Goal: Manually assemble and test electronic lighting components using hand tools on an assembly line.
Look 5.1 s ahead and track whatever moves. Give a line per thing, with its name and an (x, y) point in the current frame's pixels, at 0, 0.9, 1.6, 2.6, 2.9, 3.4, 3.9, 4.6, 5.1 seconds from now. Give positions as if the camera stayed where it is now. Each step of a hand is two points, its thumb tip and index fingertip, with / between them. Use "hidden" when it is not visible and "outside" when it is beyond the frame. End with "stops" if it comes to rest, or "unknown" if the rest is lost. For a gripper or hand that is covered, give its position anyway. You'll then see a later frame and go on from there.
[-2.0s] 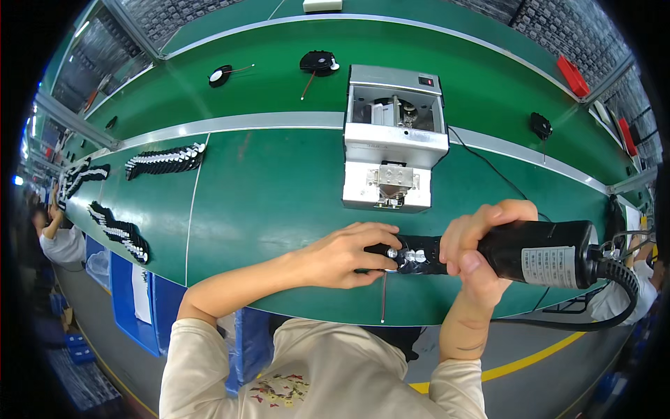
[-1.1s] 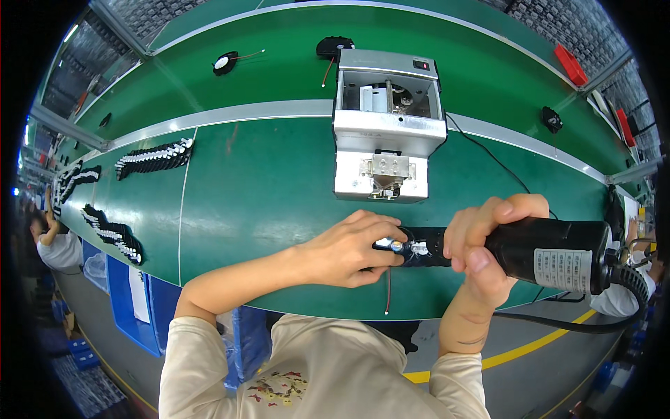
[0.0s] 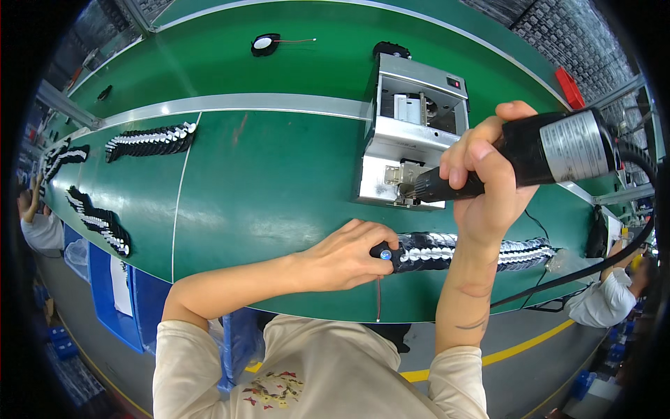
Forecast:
black electric screwdriver: (520, 157) (486, 252) (511, 249) (566, 227) (556, 263) (552, 235) (543, 236) (544, 237) (528, 168)
black light module with red wire: (265, 44) (265, 44) (265, 44) (341, 45) (300, 83) (226, 159) stops
left hand: (381, 277)/(380, 271) (379, 278)/(386, 271) (378, 277)/(386, 271) (350, 56)/(342, 33) (305, 99)/(303, 54) (331, 275)/(332, 262) (369, 276)/(387, 268) (385, 276)/(389, 266) (378, 276)/(392, 268)
right hand: (476, 146)/(496, 101) (453, 245)/(489, 210) (498, 249)/(529, 202) (568, 216)/(584, 179) (548, 261)/(570, 224) (525, 229)/(546, 182) (506, 229)/(532, 184) (507, 233)/(533, 181) (491, 157)/(509, 107)

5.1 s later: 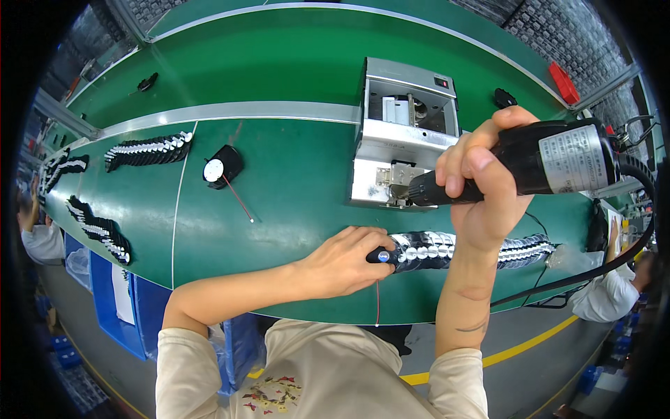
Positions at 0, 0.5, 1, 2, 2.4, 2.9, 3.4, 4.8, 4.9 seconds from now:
black electric screwdriver: (518, 163) (500, 190) (477, 242) (488, 154) (491, 266) (460, 298) (513, 288) (504, 247) (517, 245)
black light module with red wire: (379, 255) (382, 257) (384, 259) (386, 259) (387, 259) (388, 261) (383, 253) (331, 60) (331, 60)
black light module with red wire: (148, 82) (148, 82) (148, 82) (148, 82) (148, 82) (148, 82) (148, 82) (233, 56) (238, 57)
left hand: (375, 279)/(389, 270) (377, 278)/(392, 270) (378, 277)/(391, 272) (378, 277)/(394, 269) (379, 278)/(394, 270) (379, 281)/(390, 274) (368, 283)/(391, 269) (248, 74)/(244, 54) (250, 73)/(246, 55)
right hand: (480, 154)/(497, 103) (465, 187)/(490, 136) (439, 242)/(475, 214) (453, 145)/(467, 100) (464, 266)/(501, 227) (417, 292)/(455, 272) (486, 296)/(530, 251) (483, 261)/(524, 210) (513, 260)/(552, 202)

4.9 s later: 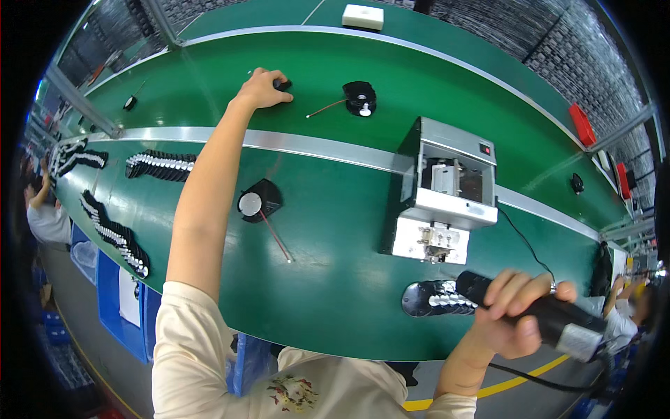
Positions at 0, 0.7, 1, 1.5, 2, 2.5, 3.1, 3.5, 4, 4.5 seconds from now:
black electric screwdriver: (532, 313) (581, 275) (574, 301) (566, 306) (565, 310) (564, 310) (567, 312) (548, 253) (519, 288) (482, 314)
black light module with red wire: (280, 84) (335, 292) (337, 308) (305, 309) (315, 293) (421, 308) (424, 302) (406, 300) (396, 297) (395, 297)
left hand: (286, 98)/(282, 78) (308, 274)/(343, 259) (324, 305)/(338, 293) (299, 307)/(305, 295) (312, 304)/(304, 294) (401, 317)/(420, 312) (408, 318)/(420, 311) (399, 317)/(405, 309) (394, 316)/(401, 312) (392, 317)/(402, 312)
right hand: (527, 325)/(564, 279) (599, 276)/(614, 222) (581, 305)/(604, 245) (563, 308)/(589, 248) (556, 312)/(588, 258) (549, 313)/(581, 259) (558, 321)/(588, 248) (520, 245)/(542, 197) (497, 282)/(523, 244) (448, 307)/(479, 287)

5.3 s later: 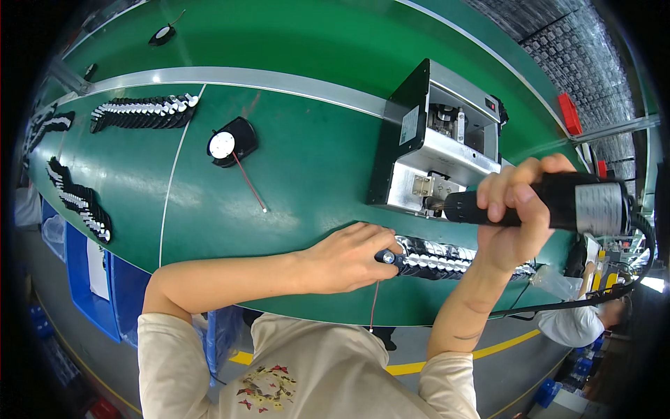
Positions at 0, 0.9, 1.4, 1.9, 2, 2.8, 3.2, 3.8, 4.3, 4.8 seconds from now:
black electric screwdriver: (539, 204) (479, 311) (520, 303) (547, 301) (542, 295) (537, 284) (537, 280) (538, 284) (536, 283) (543, 284)
black light module with red wire: (383, 257) (387, 258) (382, 255) (359, 85) (472, 77) stops
black light module with red wire: (161, 36) (161, 36) (161, 36) (161, 36) (161, 36) (261, 70) (344, 289) (387, 269) (415, 267) (419, 266)
left hand: (378, 277)/(389, 272) (375, 280)/(389, 274) (372, 280)/(389, 273) (296, 108)/(317, 74) (268, 62)/(282, 33) (244, 103)/(274, 25) (336, 290)/(337, 229) (343, 275)/(356, 262) (377, 276)/(399, 271) (384, 277)/(400, 272)
right hand: (526, 189)/(548, 146) (439, 307)/(479, 288) (507, 313)/(553, 261) (527, 302)/(567, 263) (523, 298)/(563, 260) (511, 288)/(538, 251) (507, 287)/(531, 240) (503, 289)/(531, 243) (499, 289)/(524, 243) (519, 300)/(538, 240)

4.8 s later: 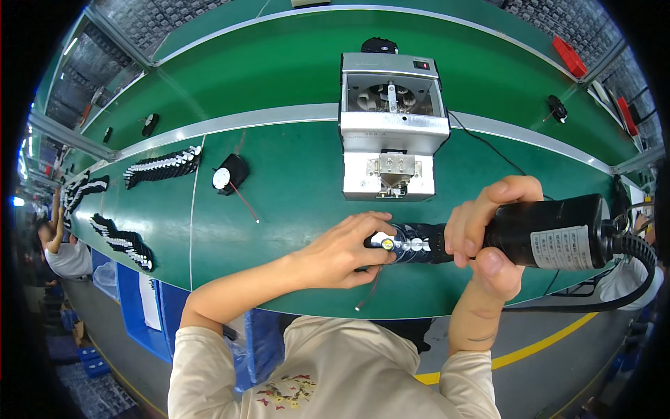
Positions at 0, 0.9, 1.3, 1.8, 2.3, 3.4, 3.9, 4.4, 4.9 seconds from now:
black electric screwdriver: (518, 235) (459, 126) (468, 209) (446, 229) (469, 191) (445, 261) (452, 264) (523, 268) (523, 259)
black light module with red wire: (381, 244) (367, 242) (367, 243) (365, 241) (369, 243) (374, 245) (368, 244) (272, 131) (344, 57)
black light module with red wire: (150, 125) (150, 125) (150, 125) (150, 125) (150, 125) (150, 125) (150, 125) (150, 125) (220, 77)
left hand: (379, 267)/(392, 259) (381, 270)/(389, 261) (382, 270)/(390, 262) (378, 269)/(388, 263) (381, 269)/(392, 260) (379, 272)/(392, 263) (375, 271)/(387, 262) (282, 149)/(287, 120) (228, 87)/(220, 86)
right hand: (483, 261)/(496, 180) (420, 126)/(435, 77) (442, 211)/(472, 152) (401, 231)/(436, 199) (454, 190)/(482, 125) (412, 261)/(448, 227) (420, 272)/(456, 235) (491, 272)/(535, 225) (486, 261)/(522, 218)

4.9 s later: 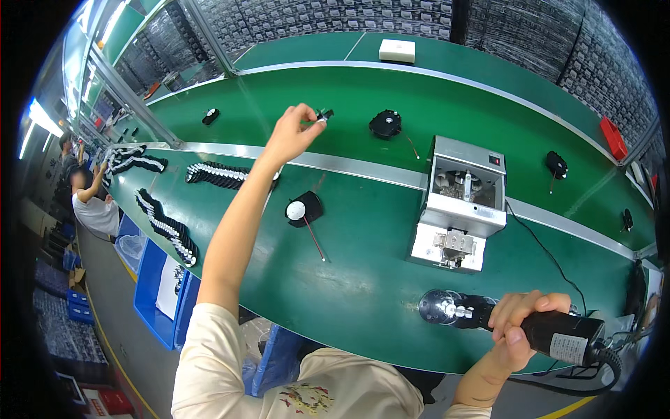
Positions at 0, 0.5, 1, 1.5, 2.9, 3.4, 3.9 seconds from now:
black electric screwdriver: (539, 329) (535, 322) (541, 324) (547, 329) (494, 292) (483, 298) (519, 233)
black light module with red wire: (318, 116) (378, 294) (418, 304) (433, 307) (421, 304) stops
left hand: (321, 126)/(312, 122) (378, 278)/(379, 272) (414, 324)/(422, 315) (424, 325)/(437, 319) (411, 322)/(420, 319) stops
right hand: (513, 327)/(545, 299) (507, 323)/(539, 288) (509, 324)/(542, 290) (514, 332)/(546, 291) (465, 286)/(498, 263) (449, 298)/(481, 271) (500, 222)/(518, 183)

